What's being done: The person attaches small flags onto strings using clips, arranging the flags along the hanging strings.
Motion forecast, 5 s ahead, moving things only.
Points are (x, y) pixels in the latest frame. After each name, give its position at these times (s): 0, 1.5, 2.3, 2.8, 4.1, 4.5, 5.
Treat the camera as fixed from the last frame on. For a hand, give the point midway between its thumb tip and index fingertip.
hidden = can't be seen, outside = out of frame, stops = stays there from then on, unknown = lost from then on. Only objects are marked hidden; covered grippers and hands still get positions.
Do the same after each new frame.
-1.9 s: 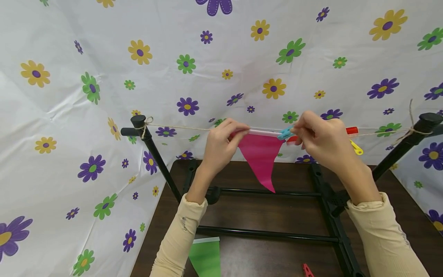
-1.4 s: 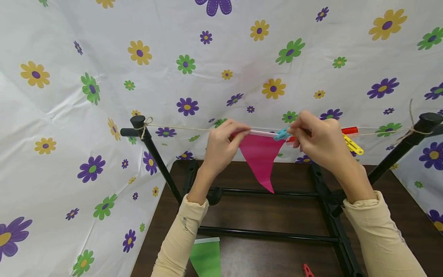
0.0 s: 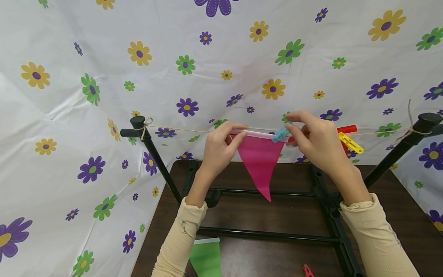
light blue clothespin: (281, 134) (283, 148) stops
left hand: (249, 132) (233, 131) (214, 144) (215, 157) (234, 204) (230, 221) (223, 229)
right hand: (290, 123) (305, 120) (309, 142) (309, 159) (296, 200) (293, 216) (293, 233)

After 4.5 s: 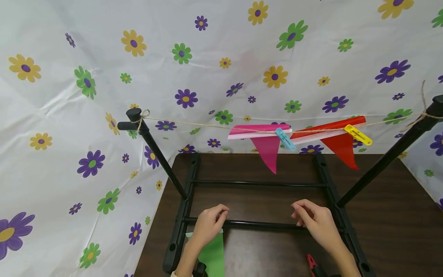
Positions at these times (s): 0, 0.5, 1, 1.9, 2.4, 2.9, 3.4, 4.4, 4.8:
left hand: (232, 214) (225, 222) (224, 225) (221, 233) (216, 236) stops
right hand: (297, 209) (296, 226) (302, 238) (306, 249) (317, 267) (318, 272) (317, 271) unknown

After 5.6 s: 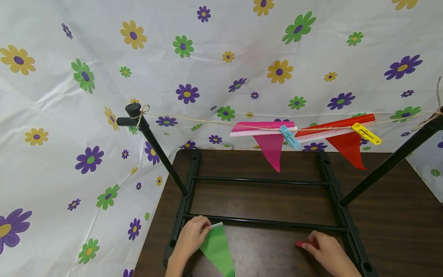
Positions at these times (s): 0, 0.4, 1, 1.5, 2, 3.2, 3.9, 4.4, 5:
green triangular flag: (217, 246) (216, 242) (214, 234) (212, 228) (208, 224) (206, 214) (208, 207) (204, 205) (199, 192)
red clothespin: (302, 245) (305, 238) (306, 230) (306, 229) (303, 227) (305, 220) (305, 212) (307, 208) (308, 198)
left hand: (214, 230) (212, 227) (209, 219) (208, 216) (205, 212) (200, 205) (197, 202) (195, 200) (184, 190)
right hand: (309, 248) (308, 241) (309, 233) (309, 230) (310, 227) (311, 220) (315, 213) (317, 208) (320, 203)

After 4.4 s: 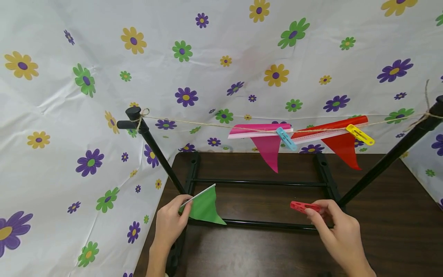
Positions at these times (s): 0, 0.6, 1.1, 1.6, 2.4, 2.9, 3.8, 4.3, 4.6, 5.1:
green triangular flag: (204, 206) (198, 193) (198, 181) (197, 182) (199, 168) (196, 162) (195, 159) (198, 154) stops
red clothespin: (305, 208) (305, 198) (299, 192) (287, 182) (280, 169) (284, 155) (286, 146) (283, 144) (282, 142) (278, 139)
left hand: (194, 202) (183, 192) (176, 185) (176, 179) (176, 166) (170, 160) (168, 147) (168, 141) (171, 140) (170, 136)
right hand: (314, 208) (316, 202) (311, 197) (298, 187) (289, 174) (296, 160) (300, 149) (299, 147) (297, 145) (292, 142)

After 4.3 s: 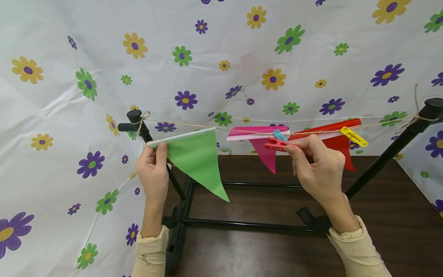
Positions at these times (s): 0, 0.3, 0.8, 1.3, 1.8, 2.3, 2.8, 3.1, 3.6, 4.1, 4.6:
green triangular flag: (197, 155) (200, 158) (198, 155) (199, 152) (201, 152) (202, 149) stops
red clothespin: (280, 145) (278, 143) (275, 140) (271, 139) (266, 136) (262, 134) (252, 131) (243, 128) (238, 128) (234, 128) (230, 128)
left hand: (169, 143) (171, 141) (170, 138) (171, 136) (173, 136) (174, 136) (175, 135) (175, 134) (176, 133) stops
right hand: (295, 148) (293, 146) (288, 143) (285, 142) (281, 140) (276, 138) (265, 134) (255, 130) (249, 130) (244, 129) (240, 129)

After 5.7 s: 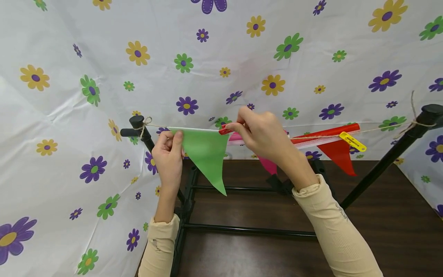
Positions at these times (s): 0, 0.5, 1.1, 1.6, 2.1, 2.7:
red clothespin: (228, 129) (223, 132) (219, 133) (218, 134) (220, 135) (221, 136)
right hand: (238, 128) (232, 131) (227, 132) stops

